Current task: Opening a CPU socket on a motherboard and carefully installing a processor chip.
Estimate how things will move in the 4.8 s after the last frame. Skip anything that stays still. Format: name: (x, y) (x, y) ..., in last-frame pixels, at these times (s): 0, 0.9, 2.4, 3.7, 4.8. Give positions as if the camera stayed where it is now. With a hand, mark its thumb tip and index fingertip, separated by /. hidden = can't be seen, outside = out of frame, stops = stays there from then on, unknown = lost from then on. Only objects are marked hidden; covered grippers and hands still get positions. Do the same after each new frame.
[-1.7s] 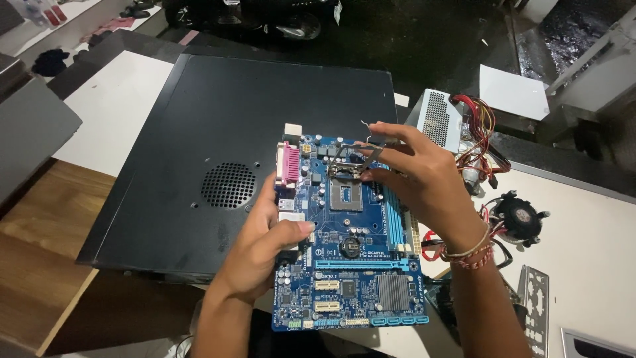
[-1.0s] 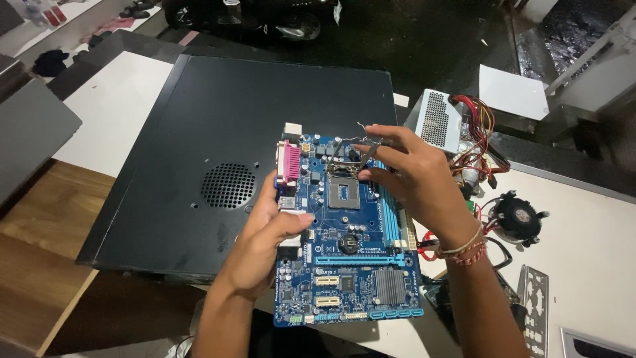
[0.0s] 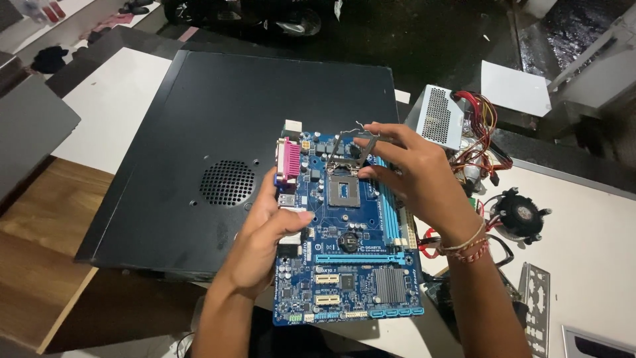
blue motherboard: (347, 229) (347, 229) (343, 227) (329, 213) (330, 229)
metal CPU socket load plate with lever: (351, 146) (350, 144) (346, 142) (333, 127) (347, 142)
left hand: (307, 212)/(303, 162) (308, 211)/(304, 162) (305, 209)/(302, 161) (273, 219)/(284, 160) (303, 203)/(302, 158)
right hand: (366, 176)/(358, 141) (365, 175)/(354, 142) (368, 176)/(356, 144) outside unknown

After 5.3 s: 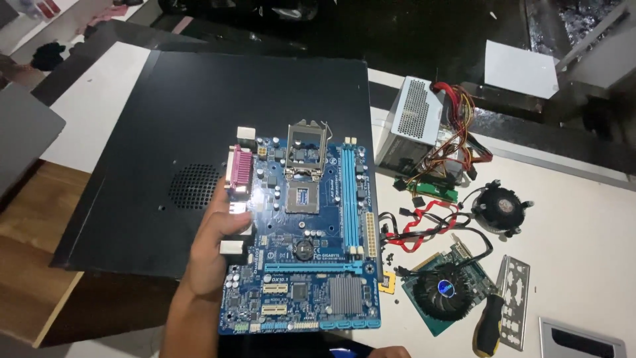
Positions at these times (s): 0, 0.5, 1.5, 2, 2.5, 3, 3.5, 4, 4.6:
square processor chip: (385, 281) (385, 281) (385, 281) hidden hidden hidden hidden (393, 177) (328, 155)
metal CPU socket load plate with lever: (307, 145) (299, 155) (291, 159) (288, 166) (288, 166) (288, 155) stops
left hand: (249, 218)/(262, 162) (243, 217)/(257, 179) (253, 200)/(254, 182) (248, 216)/(235, 195) (256, 210)/(222, 184) (223, 57)/(227, 64) (251, 88)/(254, 82) (320, 169)/(316, 130) (331, 184)/(324, 132)

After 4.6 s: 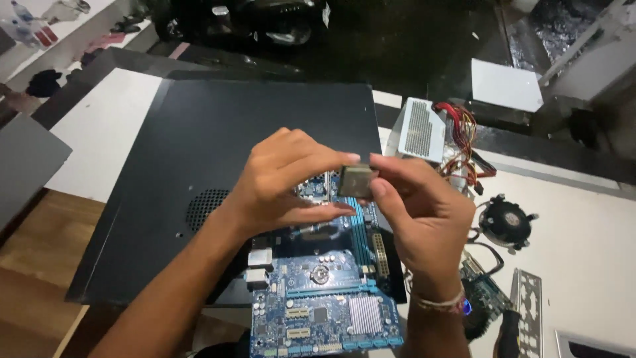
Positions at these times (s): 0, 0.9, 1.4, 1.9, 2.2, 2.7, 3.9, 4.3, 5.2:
square processor chip: (357, 182) (341, 179) (339, 179) (339, 177) (339, 177) (336, 179) (331, 190) (337, 180) (337, 174)
left hand: (358, 209)/(352, 160) (348, 201)/(336, 159) (344, 200)/(334, 158) (343, 200)/(334, 157) (343, 203)/(335, 158) (337, 203)/(336, 157) (318, 206)/(348, 172) (317, 198)/(346, 180) (324, 195)/(337, 149)
right hand: (373, 185)/(376, 159) (366, 181)/(366, 143) (351, 199)/(352, 154) (353, 193)/(354, 147) (352, 194)/(353, 152) (345, 198)/(350, 156) (328, 211)/(348, 156) (336, 197)/(364, 148) (331, 194)/(368, 146)

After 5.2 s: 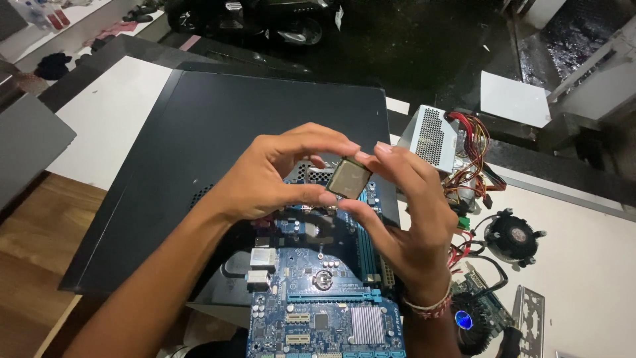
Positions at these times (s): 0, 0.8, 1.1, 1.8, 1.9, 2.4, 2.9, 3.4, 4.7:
square processor chip: (349, 179) (343, 187) (343, 188) (342, 184) (345, 182) (347, 179) (340, 181) (336, 187) (341, 182)
left hand: (333, 200)/(350, 153) (327, 193)/(360, 141) (325, 194)/(353, 124) (322, 190)/(347, 130) (327, 201)/(342, 135) (338, 206)/(344, 158) (335, 199)/(351, 160) (329, 199)/(351, 165) (327, 214)/(359, 161)
right hand: (340, 200)/(384, 152) (342, 206)/(370, 154) (342, 205)/(361, 157) (343, 200)/(364, 160) (343, 199)/(365, 158) (345, 197)/(368, 158) (335, 212)/(364, 170) (340, 209)/(361, 187) (334, 203)/(364, 164)

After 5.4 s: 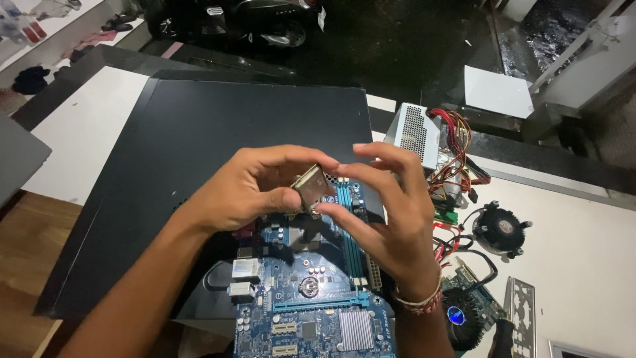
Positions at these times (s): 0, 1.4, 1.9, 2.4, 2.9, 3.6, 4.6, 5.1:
left hand: (299, 201)/(332, 166) (308, 209)/(329, 168) (302, 197)/(334, 169) (302, 196)/(340, 175) (297, 196)/(329, 132) (303, 222)/(333, 130) (303, 227)/(325, 123) (303, 214)/(323, 119)
right hand: (319, 204)/(345, 167) (312, 207)/(338, 169) (314, 206)/(334, 180) (310, 211)/(345, 186) (308, 212)/(328, 173) (315, 210)/(334, 178) (312, 202)/(320, 174) (314, 204)/(325, 171)

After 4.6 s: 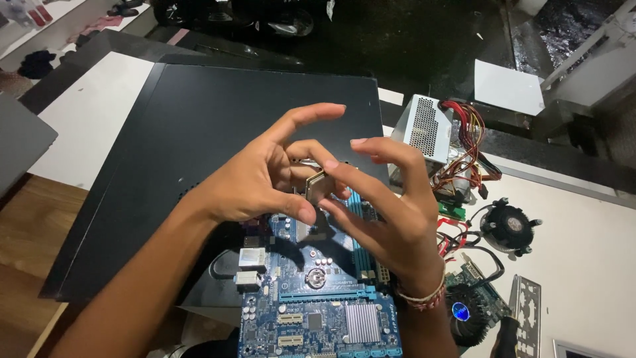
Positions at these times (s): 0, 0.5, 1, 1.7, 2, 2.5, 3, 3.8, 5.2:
square processor chip: (320, 188) (324, 183) (322, 189) (317, 193) (315, 202) (311, 218) (310, 223) (311, 224) (322, 180)
left hand: (314, 218)/(339, 111) (315, 204)/(336, 107) (310, 201)/(340, 116) (249, 86)/(267, 84) (247, 85)/(265, 84) (256, 91)/(270, 86) (259, 94)/(271, 87) (263, 97)/(273, 86) (310, 202)/(327, 111)
right hand: (323, 193)/(333, 164) (325, 194)/(338, 161) (315, 205)/(328, 166) (311, 212)/(321, 171) (310, 220)/(315, 184) (309, 236)/(306, 203) (307, 242)/(305, 209) (306, 242)/(306, 211) (315, 199)/(331, 148)

